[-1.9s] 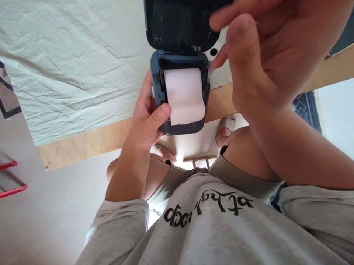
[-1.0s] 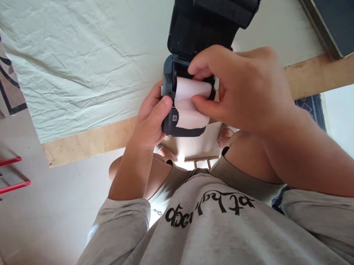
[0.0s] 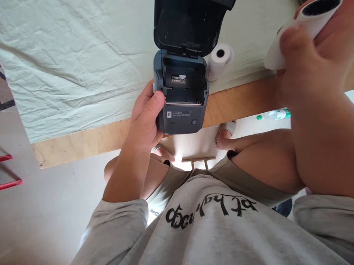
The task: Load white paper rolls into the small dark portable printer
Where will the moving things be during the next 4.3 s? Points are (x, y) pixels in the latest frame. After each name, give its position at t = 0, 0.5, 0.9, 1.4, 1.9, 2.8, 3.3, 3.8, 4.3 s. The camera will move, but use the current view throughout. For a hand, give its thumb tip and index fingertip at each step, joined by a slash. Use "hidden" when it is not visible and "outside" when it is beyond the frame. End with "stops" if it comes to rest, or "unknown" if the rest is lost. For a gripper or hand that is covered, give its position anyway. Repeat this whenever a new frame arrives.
small dark portable printer: (181, 87) (181, 87) (181, 87) (181, 87) (179, 91) (179, 92) (175, 92) (178, 92) (181, 91)
white paper roll with wide black core: (307, 26) (283, 32) (261, 37) (264, 10) stops
white paper roll with narrow core: (218, 60) (218, 60) (218, 60) (218, 60) (218, 77) (197, 75) (175, 96) (180, 99) (184, 101)
left hand: (146, 81)/(177, 86) (150, 84)/(176, 85) (150, 83)/(176, 84) (145, 80)/(177, 83) (155, 90)/(175, 84) (165, 98)/(173, 83) (155, 102)/(174, 92) (176, 112)/(171, 92) (176, 120)/(170, 83)
right hand: (284, 33)/(287, 13) (252, 56)/(269, 10) (246, 63)/(257, 21) (219, 83)/(221, 39) (219, 88)/(204, 69) (192, 90)/(195, 71) (183, 101)/(188, 107) (184, 125)/(193, 117) unknown

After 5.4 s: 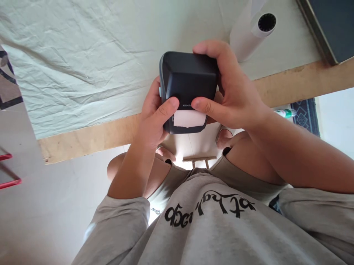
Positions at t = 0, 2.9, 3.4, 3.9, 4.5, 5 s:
white paper roll with wide black core: (253, 36) (253, 36) (253, 36) (255, 33) (228, 70) (234, 66)
white paper roll with narrow core: (190, 118) hidden (297, 25) stops
left hand: (166, 91)/(179, 82) (161, 76)/(188, 81) (160, 78)/(188, 84) unknown

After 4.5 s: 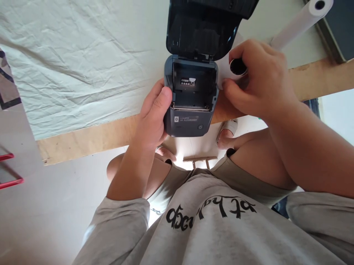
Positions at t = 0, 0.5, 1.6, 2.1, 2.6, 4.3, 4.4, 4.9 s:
white paper roll with wide black core: (231, 69) (237, 65) (229, 72) (248, 55) (223, 66) (193, 100) (194, 119) (191, 121)
left hand: (150, 81)/(185, 82) (151, 81)/(183, 83) (157, 80)/(185, 84) (147, 80)/(184, 84) (147, 78)/(186, 83) (187, 115)/(183, 87) (189, 114)/(184, 91) (172, 92)/(182, 85)
right hand: (229, 85)/(228, 71) (237, 78)/(229, 59) (232, 88)/(225, 70) (248, 63)/(240, 50) (217, 87)/(213, 52) (256, 55)/outside (249, 50)/(234, 19) (195, 108)/(194, 62)

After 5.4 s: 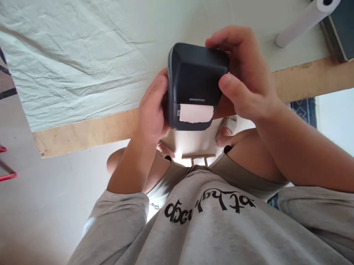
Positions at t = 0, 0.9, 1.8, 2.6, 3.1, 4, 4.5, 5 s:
small dark portable printer: (196, 86) (195, 84) (201, 72) (198, 85) (194, 82) stops
white paper roll with wide black core: (196, 113) (196, 110) (197, 88) (199, 89) (276, 26) (244, 45) stops
white paper roll with narrow core: (307, 21) (307, 21) (307, 21) (307, 21) (307, 21) (307, 21) (307, 21) (279, 32)
left hand: (162, 69)/(185, 82) (150, 64)/(185, 84) (166, 65)/(188, 68) (177, 77)/(195, 72) (165, 69)/(190, 74) (156, 67)/(190, 75) (175, 73)/(192, 75) (167, 70)/(190, 75)

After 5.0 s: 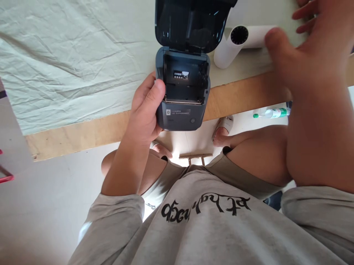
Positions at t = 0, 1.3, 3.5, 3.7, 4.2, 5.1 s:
white paper roll with narrow core: (259, 37) hidden (183, 101) (180, 116) stops
left hand: (152, 73)/(177, 78) (135, 71)/(176, 76) (181, 114)/(165, 57) (181, 113)/(163, 57) (162, 89)/(179, 75) (146, 68)/(172, 70)

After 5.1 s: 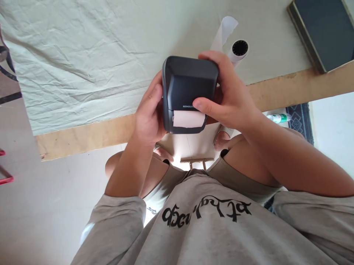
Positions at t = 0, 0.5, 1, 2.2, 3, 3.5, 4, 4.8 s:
white paper roll with wide black core: (237, 53) (237, 53) (237, 53) (237, 53) (237, 53) (231, 64) (230, 71) (230, 77)
white paper roll with narrow core: (189, 119) (185, 118) (195, 88) hidden (284, 40) stops
left hand: (158, 75)/(181, 77) (159, 77)/(173, 75) (169, 80)/(189, 79) (171, 83)/(183, 84) (170, 79)/(185, 82) (171, 81)/(181, 84) (172, 83)/(181, 83) (170, 80)/(181, 82)
right hand: (191, 105)/(194, 59) (190, 114)/(189, 60) (237, 52)/(235, 44) unknown

